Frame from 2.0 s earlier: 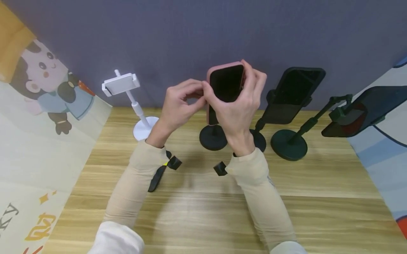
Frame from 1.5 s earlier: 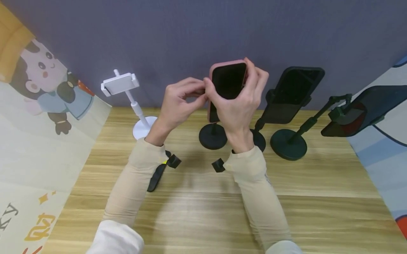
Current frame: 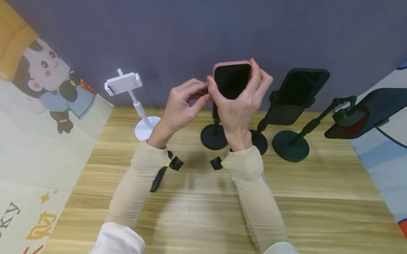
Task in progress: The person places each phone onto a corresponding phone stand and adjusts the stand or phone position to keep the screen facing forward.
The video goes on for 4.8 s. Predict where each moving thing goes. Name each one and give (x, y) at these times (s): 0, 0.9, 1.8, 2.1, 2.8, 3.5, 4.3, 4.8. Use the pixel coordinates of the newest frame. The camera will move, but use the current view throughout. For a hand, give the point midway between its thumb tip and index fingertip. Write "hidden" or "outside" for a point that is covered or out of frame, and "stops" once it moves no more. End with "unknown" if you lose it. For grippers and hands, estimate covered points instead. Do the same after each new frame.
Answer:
right hand: (234, 67) (231, 67) (242, 80) (241, 84) (241, 86) (240, 88) (239, 85) (237, 94)

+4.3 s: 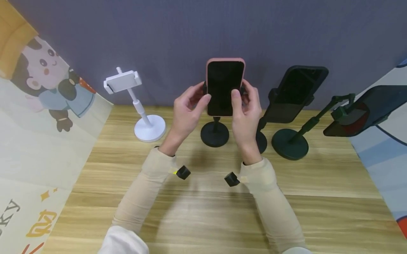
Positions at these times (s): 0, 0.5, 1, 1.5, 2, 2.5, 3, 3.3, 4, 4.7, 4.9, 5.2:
white phone stand: (137, 104) (137, 104) (137, 104) (137, 104) (137, 104) (137, 104) (137, 104) (137, 105) (137, 105) (143, 106) (146, 107) (150, 109)
left hand: (210, 88) (210, 97) (211, 107) (192, 114) (177, 130) (146, 123) (103, 93) (102, 83) (108, 80) (119, 83) (124, 84) (131, 88)
right hand: (238, 83) (236, 92) (231, 104) (214, 129) (204, 152) (201, 161) (200, 166) (199, 166) (199, 167) (190, 156) (182, 152) (174, 151)

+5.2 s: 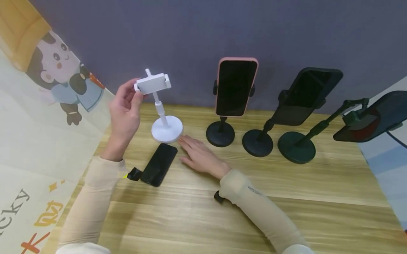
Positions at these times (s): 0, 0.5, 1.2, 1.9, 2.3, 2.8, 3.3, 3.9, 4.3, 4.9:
white phone stand: (159, 107) (168, 109) (176, 111) (180, 111) stops
left hand: (141, 84) (151, 88) (160, 89) (164, 89) (171, 92) (178, 86) (177, 87) (178, 87) (178, 87) (174, 88)

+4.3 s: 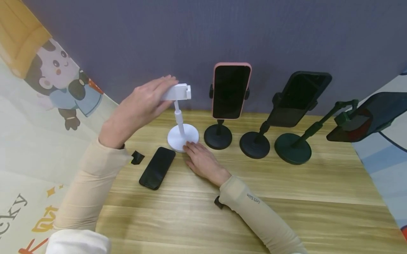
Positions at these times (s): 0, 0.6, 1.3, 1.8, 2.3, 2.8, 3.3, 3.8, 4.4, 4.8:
black smartphone: (157, 168) (157, 168) (157, 168) (157, 168) (157, 168) (160, 167) (161, 167) (167, 170) (179, 173) (188, 176)
left hand: (175, 91) (171, 92) (159, 127) (158, 152) (154, 157) (155, 169) (156, 175) (165, 178) (178, 181) (187, 179)

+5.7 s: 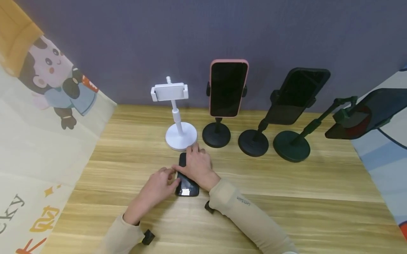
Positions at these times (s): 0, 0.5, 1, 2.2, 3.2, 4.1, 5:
black smartphone: (188, 176) (189, 177) (191, 176) (195, 152) (198, 141) (195, 141) (190, 148)
left hand: (178, 178) (172, 175) (174, 176) (188, 166) (194, 158) (187, 153) (185, 149)
right hand: (182, 158) (183, 160) (186, 155) (193, 140) (204, 123) (212, 124) (190, 138)

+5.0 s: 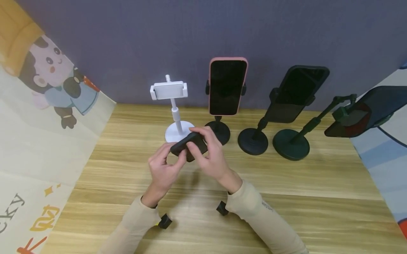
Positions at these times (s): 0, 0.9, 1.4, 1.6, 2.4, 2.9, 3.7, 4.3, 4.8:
black smartphone: (189, 146) (192, 144) (192, 140) (192, 139) (194, 142) (192, 144) (189, 144) (183, 135) (176, 120)
left hand: (184, 148) (191, 156) (190, 153) (188, 150) (175, 145) (144, 92) (157, 88) stops
right hand: (189, 137) (200, 126) (191, 131) (189, 129) (194, 128) (192, 132) (187, 134) (179, 125) (171, 108)

